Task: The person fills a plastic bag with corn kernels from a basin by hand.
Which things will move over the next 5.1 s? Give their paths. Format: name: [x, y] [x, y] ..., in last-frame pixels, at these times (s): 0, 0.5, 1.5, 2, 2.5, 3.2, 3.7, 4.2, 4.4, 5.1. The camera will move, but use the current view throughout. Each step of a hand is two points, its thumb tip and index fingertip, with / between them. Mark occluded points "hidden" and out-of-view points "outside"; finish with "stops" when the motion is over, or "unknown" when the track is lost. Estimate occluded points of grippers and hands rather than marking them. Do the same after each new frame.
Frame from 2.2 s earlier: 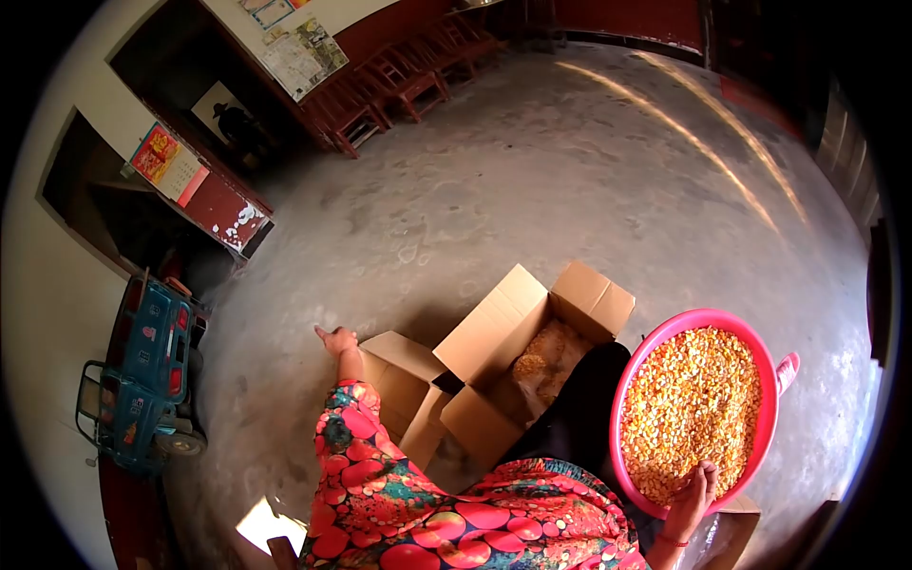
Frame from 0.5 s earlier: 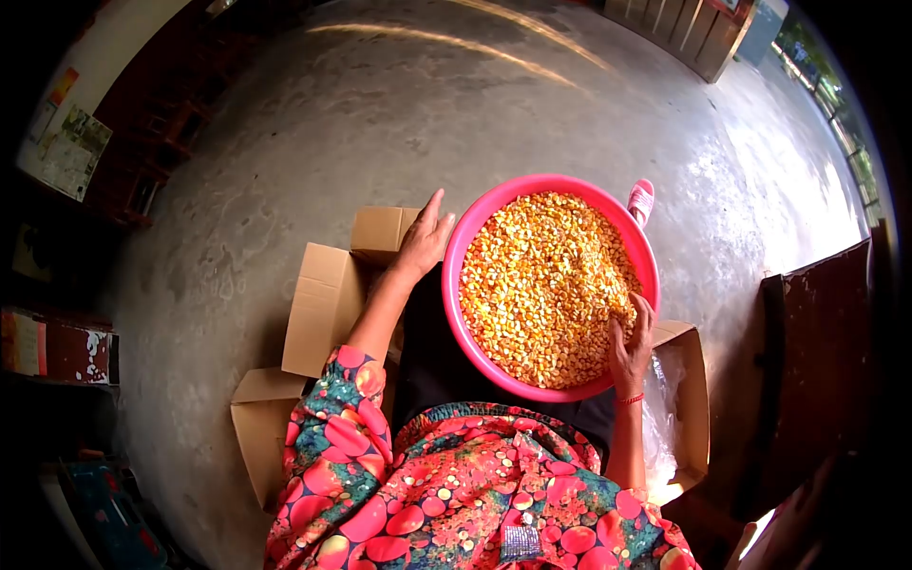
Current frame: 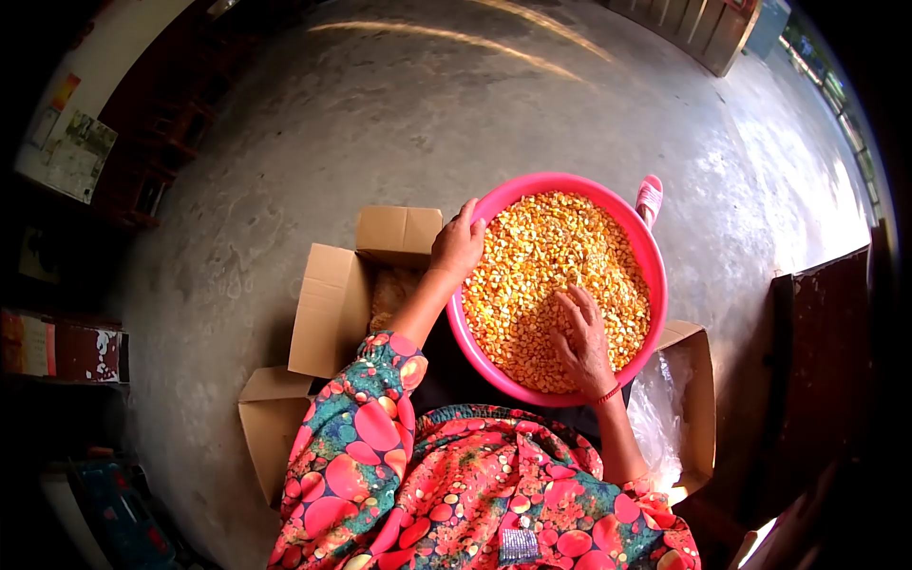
clear plastic bag: hidden hidden hidden hidden [653, 410] [653, 410] [648, 411] [652, 402] [681, 401] [693, 348]
left hand: [483, 219]/[473, 199] [482, 220]/[471, 205] [482, 223]/[471, 205] [481, 223]/[476, 204] [482, 227]/[477, 204] [479, 230]/[478, 206] [479, 230]/[478, 208] [479, 232]/[475, 210] [481, 232]/[476, 209] [634, 324]/[602, 241]
right hand: [559, 329]/[567, 294] [564, 220]/[565, 194] [579, 331]/[569, 299] [626, 343]/[633, 321] [638, 434]/[646, 431] [653, 406]/[666, 396] [682, 403]/[682, 404] [678, 387]/[678, 391] [729, 406]/[722, 409] [714, 386]/[719, 378]

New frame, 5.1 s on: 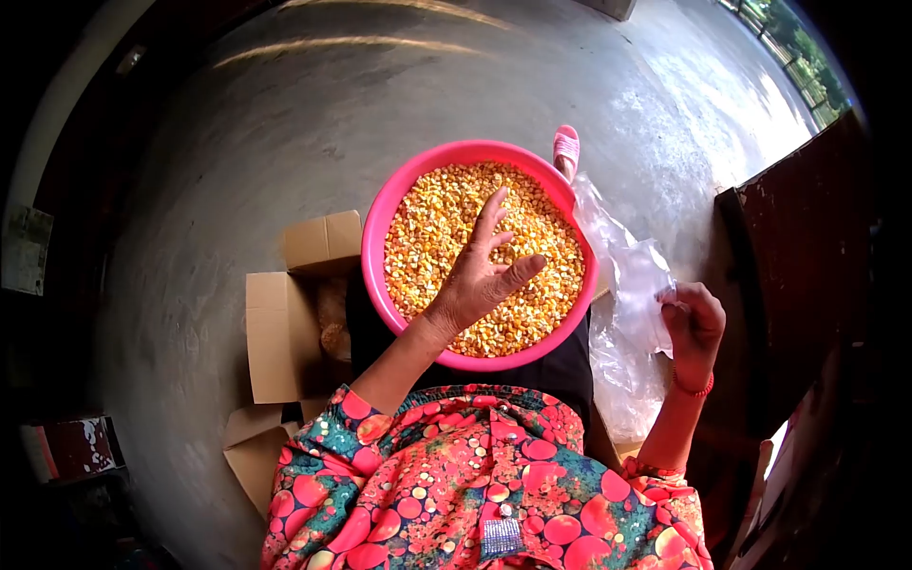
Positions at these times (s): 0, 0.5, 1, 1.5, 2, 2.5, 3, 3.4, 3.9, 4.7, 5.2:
clear plastic bag: [627, 271] [451, 237] [435, 260] [442, 283] [446, 307] [474, 310] [454, 262] [463, 240] [454, 208] [454, 219] [442, 226]
left hand: [544, 260]/[498, 191] [380, 216]/[390, 191] [417, 302]/[426, 281] [445, 342]/[401, 279] [399, 292]/[412, 277] [427, 327]/[432, 315] [370, 245]/[394, 259] [412, 275]/[429, 258] [388, 226]/[386, 194] [402, 232]/[384, 181] [385, 233]/[379, 183]
right hand: [662, 304]/[665, 295] [557, 339]/[553, 336] [482, 302]/[480, 245] [493, 275]/[483, 266] [529, 312]/[522, 297] [580, 309]/[573, 302] [542, 221]/[527, 229] [538, 189]/[531, 201] [535, 202]/[526, 192] [477, 249]/[477, 211] [444, 260]/[424, 222]

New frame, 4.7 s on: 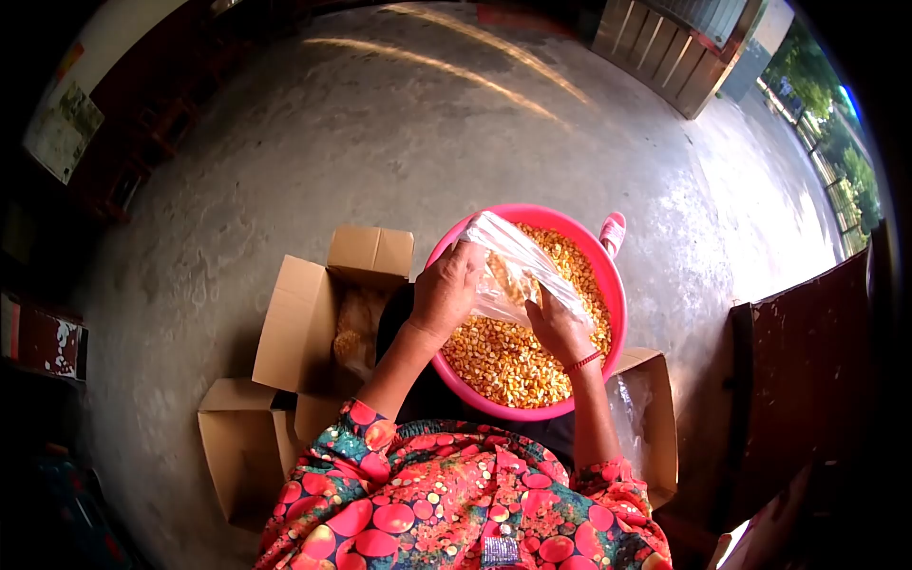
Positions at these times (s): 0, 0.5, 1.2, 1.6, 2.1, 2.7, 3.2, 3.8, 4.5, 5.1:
handful of corn kernels: hidden hidden hidden [558, 316] [577, 318] [544, 260] [526, 270] stops
left hand: [472, 270]/[475, 221] [457, 267]/[470, 221] [470, 275]/[472, 238] [474, 293]/[468, 250] [485, 302]/[478, 254] [471, 313]/[494, 268] [470, 293]/[487, 284] [469, 292]/[481, 284] [478, 294]/[484, 289] [474, 300]/[481, 295]
right hand: [528, 306]/[537, 272] [508, 307]/[500, 269] [594, 265]/[587, 266] [546, 308]/[551, 300] [592, 289]/[582, 295] [555, 237]/[551, 232] [565, 266]/[551, 262] [546, 310]/[552, 297] [523, 321]/[528, 315] [525, 321]/[536, 328]

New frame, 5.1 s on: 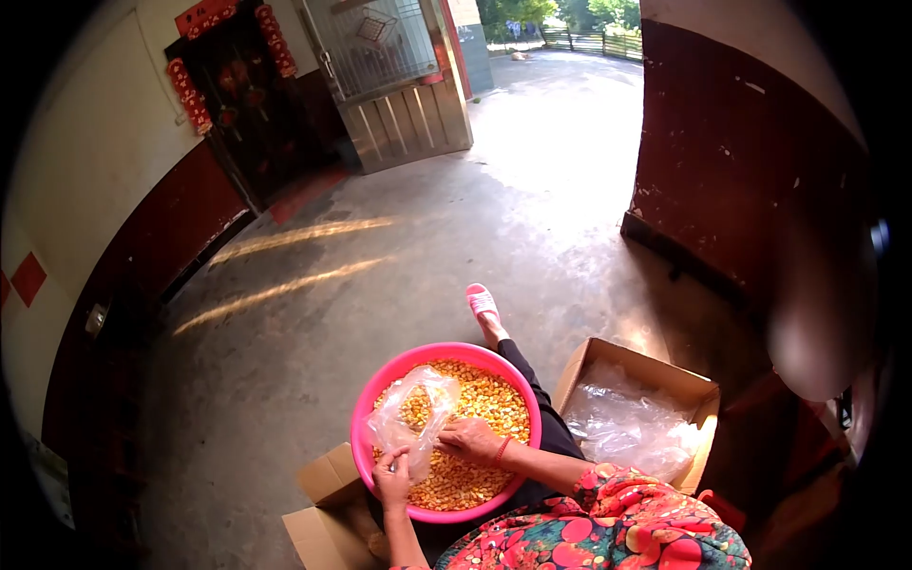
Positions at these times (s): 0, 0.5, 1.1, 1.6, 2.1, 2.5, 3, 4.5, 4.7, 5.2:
left hand: [404, 458]/[406, 451] [396, 451]/[381, 439] [390, 455]/[365, 439] [385, 463]/[376, 443] [389, 458]/[375, 435] [393, 439]/[381, 415] [385, 424]/[384, 404] [385, 428]/[369, 405] [385, 430]/[368, 405] [383, 429]/[361, 404]
right hand: [438, 447]/[451, 443] [436, 448]/[448, 445] [388, 415]/[391, 426] [380, 419]/[373, 440] [403, 405]/[391, 390] [414, 397]/[398, 382] [400, 393]/[393, 389] [435, 354]/[429, 348] [455, 353]/[449, 343] [453, 350]/[456, 346]

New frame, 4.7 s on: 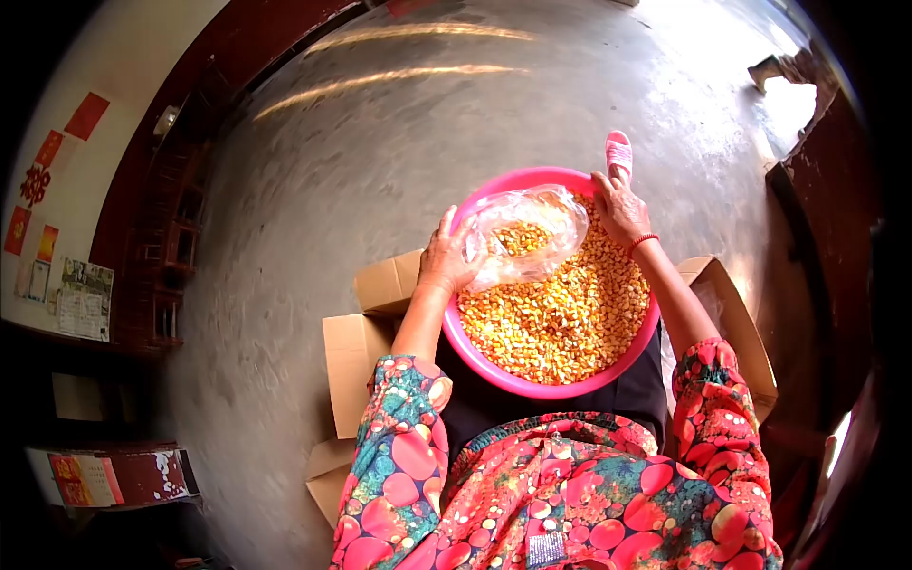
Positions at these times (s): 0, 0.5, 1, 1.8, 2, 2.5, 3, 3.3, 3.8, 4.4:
left hand: [483, 251]/[472, 215] [482, 250]/[465, 211] [479, 252]/[456, 206] [479, 250]/[460, 210] [477, 247]/[464, 213] [500, 486]/[514, 475] [490, 468]/[502, 457] [357, 335]/[346, 314] [432, 415]/[419, 383] [465, 439]/[468, 414]
right hand: [598, 194]/[595, 179] [597, 189]/[602, 186] [595, 190]/[601, 185] [597, 191]/[598, 179] [607, 200]/[604, 177] [607, 484]/[591, 470] [623, 459]/[608, 443] [744, 318]/[755, 286] [660, 387]/[652, 369] [668, 360]/[657, 345]

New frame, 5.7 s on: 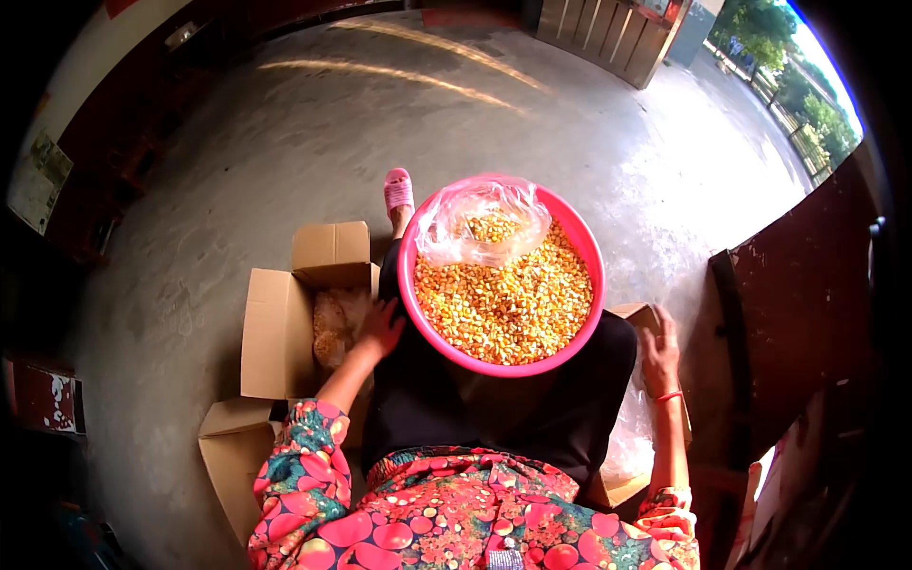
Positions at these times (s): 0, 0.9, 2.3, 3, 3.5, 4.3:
left hand: [403, 324]/[396, 300] [463, 329]/[458, 294] [406, 325]/[399, 295] [435, 218]/[420, 201] [437, 195]/[427, 205] [438, 214]/[431, 189]
right hand: [646, 332]/[656, 307] [603, 311]/[600, 315] [601, 316]/[601, 317] [609, 259]/[599, 262] [582, 222]/[585, 237] [583, 227]/[586, 237]

